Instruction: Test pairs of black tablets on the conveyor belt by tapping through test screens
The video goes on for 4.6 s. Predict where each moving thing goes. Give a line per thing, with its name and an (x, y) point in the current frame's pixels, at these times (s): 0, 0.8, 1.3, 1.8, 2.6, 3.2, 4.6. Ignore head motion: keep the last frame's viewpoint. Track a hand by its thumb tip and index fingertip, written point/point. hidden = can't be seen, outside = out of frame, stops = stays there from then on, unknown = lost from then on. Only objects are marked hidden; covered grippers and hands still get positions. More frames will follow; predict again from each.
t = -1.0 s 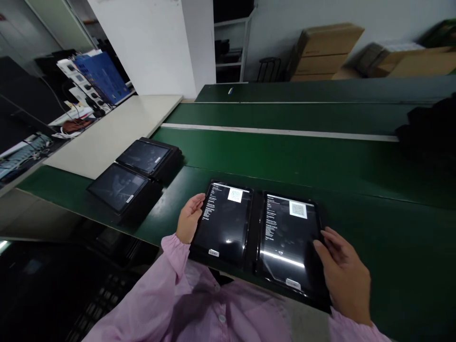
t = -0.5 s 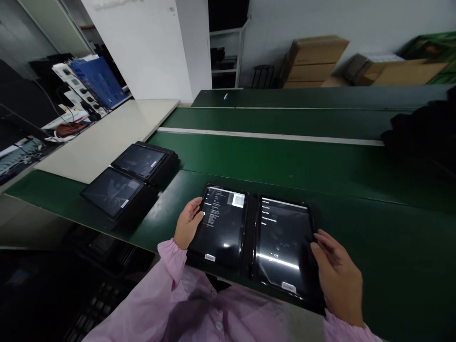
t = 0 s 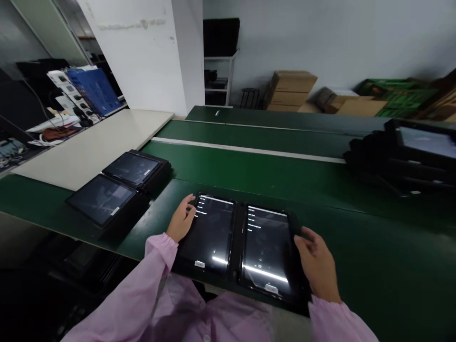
black tray holding two tablets: (238, 243) (237, 238) (238, 243) (238, 240) (237, 240) (239, 246) (238, 202)
left hand: (194, 209)/(194, 197) (192, 200)/(193, 193) (196, 206)/(195, 195) (197, 204)/(195, 193) (192, 202)/(194, 195) (186, 235)/(187, 220) (201, 219)/(192, 203)
right hand: (295, 236)/(300, 229) (293, 228)/(289, 218) (292, 231)/(294, 222) (287, 227)/(292, 218) (289, 228)/(291, 220) (286, 265)/(294, 253) (272, 230)/(287, 219)

